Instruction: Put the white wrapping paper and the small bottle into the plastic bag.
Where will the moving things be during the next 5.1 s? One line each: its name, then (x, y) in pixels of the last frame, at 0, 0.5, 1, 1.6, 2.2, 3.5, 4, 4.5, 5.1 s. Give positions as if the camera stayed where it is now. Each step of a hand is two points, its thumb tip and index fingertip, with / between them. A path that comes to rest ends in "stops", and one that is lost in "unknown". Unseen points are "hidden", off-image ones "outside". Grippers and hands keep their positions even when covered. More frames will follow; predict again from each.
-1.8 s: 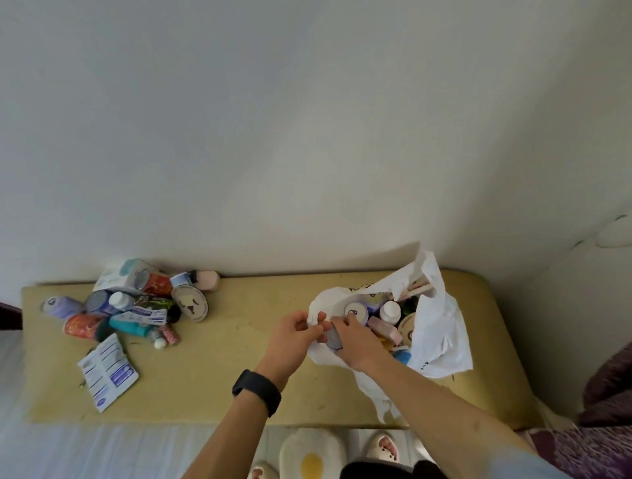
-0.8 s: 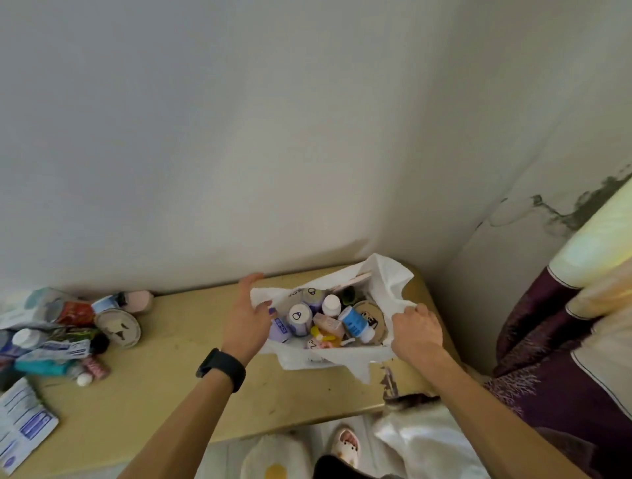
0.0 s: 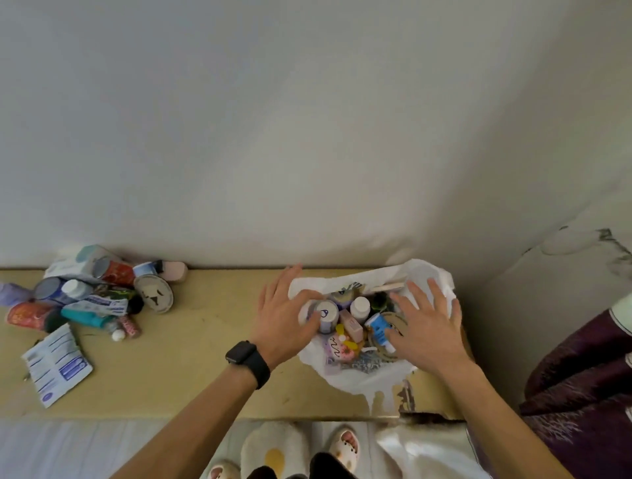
white plastic bag: (373, 326) (360, 324) (360, 324) (360, 324) (360, 324) (360, 324) (360, 324) (376, 321) (368, 329)
white printed packet: (56, 363) (56, 363) (56, 363) (56, 363) (75, 361) (332, 261) (356, 333) (367, 342) (367, 342)
small clear bottle and pink patterned tube: (122, 328) (122, 328) (122, 328) (138, 359) (149, 356) (399, 395) (457, 439) (354, 365) (325, 357)
left hand: (319, 314)/(323, 295) (96, 404)/(87, 383) (28, 389)/(7, 391) (44, 393)/(34, 396) (50, 348)/(32, 363) (313, 241)/(319, 226) (357, 298)/(372, 289) (297, 318)/(304, 300) (298, 328)/(308, 309)
right hand: (384, 325)/(390, 290) (144, 381)/(141, 357) (91, 352)/(123, 330) (119, 370)/(150, 354) (136, 367)/(150, 353) (381, 378)/(392, 360) (439, 413)/(453, 401) (342, 346)/(345, 342) (335, 361)/(338, 364)

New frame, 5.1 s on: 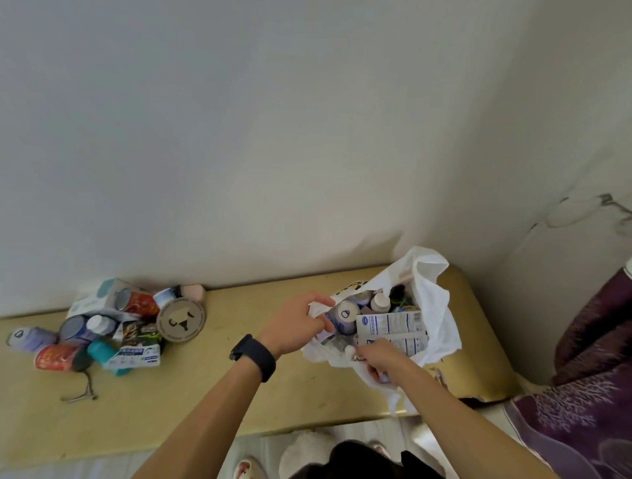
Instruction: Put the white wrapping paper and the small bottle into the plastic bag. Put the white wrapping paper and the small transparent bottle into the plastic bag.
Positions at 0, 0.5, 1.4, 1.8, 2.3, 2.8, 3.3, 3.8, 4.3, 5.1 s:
white packet with dark picture front: (136, 347) (136, 347) (136, 347) (136, 347) (137, 346) (33, 396) (11, 419) (20, 395) (136, 316) (389, 347)
ribbed transparent bottle and small brown bottle: hidden hidden hidden hidden hidden (119, 345) (141, 346) (148, 343) (217, 315) (486, 391)
left hand: (330, 325)/(336, 306) (307, 334)/(325, 317) (152, 409)/(150, 387) (83, 422)/(86, 406) (111, 358)/(113, 326) (29, 387)/(20, 378) (3, 406)/(7, 404) (19, 384)/(14, 377) (139, 318)/(142, 306) (370, 325)/(369, 323)
right hand: (366, 357)/(369, 359) (356, 363)/(351, 362) (196, 370)/(185, 366) (130, 369)/(158, 359) (129, 350)/(125, 348) (110, 350)/(135, 331) (122, 351)/(155, 333) (130, 352)/(155, 346) (212, 303)/(196, 320) (494, 383)/(449, 383)

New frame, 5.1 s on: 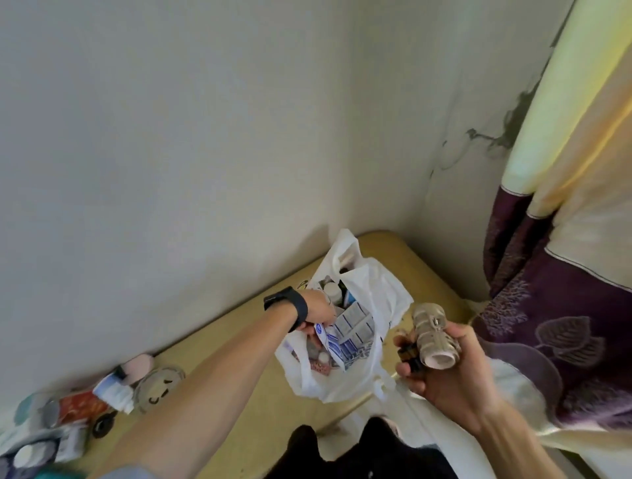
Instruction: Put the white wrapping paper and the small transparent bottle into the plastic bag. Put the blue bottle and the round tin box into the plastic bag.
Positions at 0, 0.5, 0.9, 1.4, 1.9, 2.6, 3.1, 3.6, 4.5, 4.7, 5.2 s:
white plastic bag: (344, 324) (344, 324) (346, 314) (343, 313) (346, 308) (352, 305) stops
white packet with dark picture front: (347, 334) (333, 346) stops
ribbed transparent bottle and small brown bottle: (432, 339) (427, 377) (349, 374) (276, 332) (287, 315) stops
teal blue bottle: outside outside outside outside outside outside outside outside (113, 440) (111, 408) (255, 301)
round tin with bear face: (160, 389) (160, 389) (160, 389) (160, 389) (160, 389) (160, 389) (160, 389) (172, 399) (194, 396) (219, 355) (391, 344)
left hand: (323, 321)/(320, 321) (315, 329)/(326, 315) (282, 333)/(286, 317) (257, 335)/(271, 316) (261, 320)/(271, 303) (169, 465)/(164, 450) outside outside (111, 451)/(109, 428) (111, 396)/(108, 386) (255, 295)/(247, 279)
right hand: (433, 330)/(402, 346) (424, 362)/(390, 384) (351, 344)/(342, 372) (296, 324)/(299, 339) (329, 312)/(333, 310) (199, 408)/(195, 388) (172, 449)/(178, 408) (160, 411)/(174, 381) (189, 408)/(197, 383) (217, 367)/(221, 344) (388, 348)/(390, 340)

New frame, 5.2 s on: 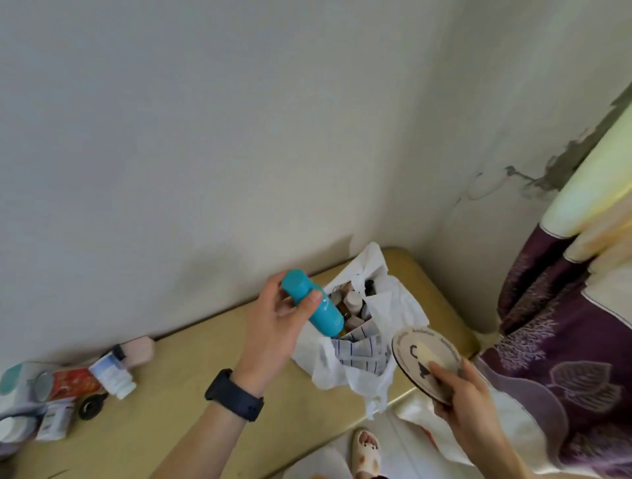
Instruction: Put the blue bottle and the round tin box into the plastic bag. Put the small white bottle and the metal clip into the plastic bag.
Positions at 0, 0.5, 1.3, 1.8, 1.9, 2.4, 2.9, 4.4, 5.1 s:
white plastic bag: (363, 331) (363, 331) (361, 328) (360, 314) (360, 314) (360, 314) (360, 314) (360, 314) (356, 329)
teal blue bottle: (313, 302) (342, 309) (331, 357) stops
round tin with bear face: (429, 364) (444, 376) (335, 317) (335, 310) stops
white bottle with blue label: (113, 375) (113, 375) (113, 375) (113, 375) (113, 375) (113, 375) (107, 375) (415, 373) (384, 368)
metal clip: outside outside outside outside outside outside outside (368, 321) (373, 321)
left hand: (320, 296)/(307, 278) (351, 316)/(355, 287) (297, 313)/(297, 307) (260, 385)/(242, 369) (234, 420)/(214, 403) outside outside (340, 319)/(353, 308) (294, 319)/(297, 298)
right hand: (426, 368)/(427, 361) (451, 373)/(451, 366) (346, 344)/(349, 311) (308, 360)/(299, 351) (271, 386)/(260, 378) outside/(124, 458) (90, 398)/(97, 355) (417, 361)/(389, 359) (386, 355)/(380, 370)

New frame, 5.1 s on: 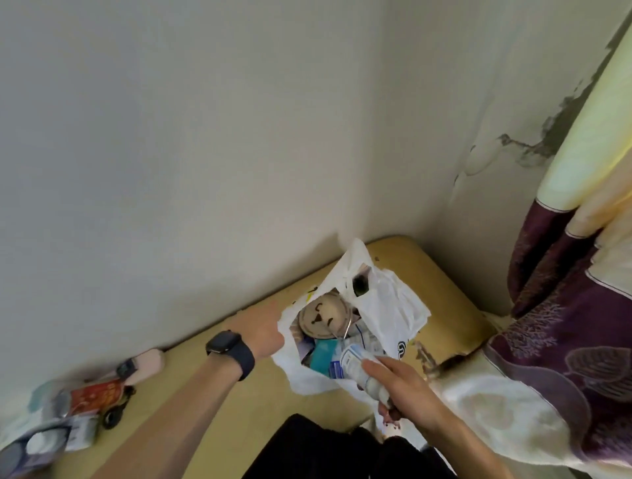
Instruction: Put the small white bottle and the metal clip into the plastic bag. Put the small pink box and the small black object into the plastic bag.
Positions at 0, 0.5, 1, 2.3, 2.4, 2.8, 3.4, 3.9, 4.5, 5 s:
white bottle with blue label: (364, 372) (308, 329) (306, 353) stops
small pink box: (145, 365) (145, 365) (145, 365) (132, 368) (137, 368) (136, 381) (195, 410) (212, 409) (208, 423) (243, 397)
small black object with ring: (115, 415) (115, 415) (115, 415) (115, 415) (115, 415) (115, 415) (159, 416) (156, 438) outside (175, 399)
left hand: (271, 328)/(277, 305) (268, 312)/(277, 304) (277, 328)/(275, 325) outside/(105, 478) outside/(104, 478) outside/(108, 476) (143, 475)/(136, 443) (164, 443)/(170, 434) outside (161, 396)/(168, 398)
right hand: (362, 359)/(360, 375) (325, 327)/(309, 322) (310, 330)/(298, 330) (145, 399)/(133, 371) (152, 398)/(139, 371) (133, 415)/(135, 370) (180, 441)/(197, 394) (215, 432)/(238, 394) (193, 442)/(223, 409) (237, 405)/(241, 400)

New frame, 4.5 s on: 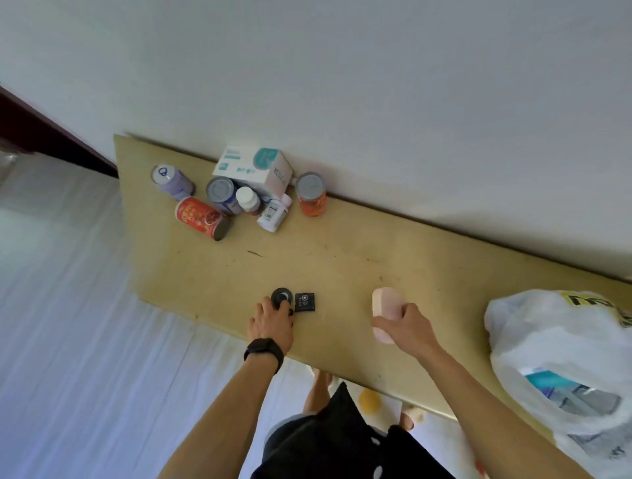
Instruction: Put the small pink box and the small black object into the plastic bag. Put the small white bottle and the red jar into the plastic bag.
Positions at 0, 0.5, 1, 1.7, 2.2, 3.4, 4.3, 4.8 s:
white plastic bag: (563, 370) (563, 370) (563, 370) (631, 390) (629, 391) hidden (580, 357) (580, 357)
small pink box: (386, 314) outside outside outside outside hidden hidden hidden
small black object with ring: (286, 299) (479, 317) outside outside outside hidden hidden hidden
small white bottle with barcode: (275, 213) (275, 213) (275, 213) (275, 213) (275, 213) (275, 213) (284, 217) (310, 250)
red can with silver lid: (311, 194) (311, 194) (311, 194) (311, 194) (311, 194) (311, 194) (379, 294) (383, 298)
left hand: (289, 314)/(284, 308) (471, 302)/(473, 310) outside outside (610, 366)/outside (254, 297)/(247, 270) (285, 240)/(292, 219) (299, 264)/(300, 253)
right hand: (371, 319)/(398, 311) outside outside outside outside (302, 239)/(302, 200) (372, 304)/(383, 276) (378, 304)/(399, 296)

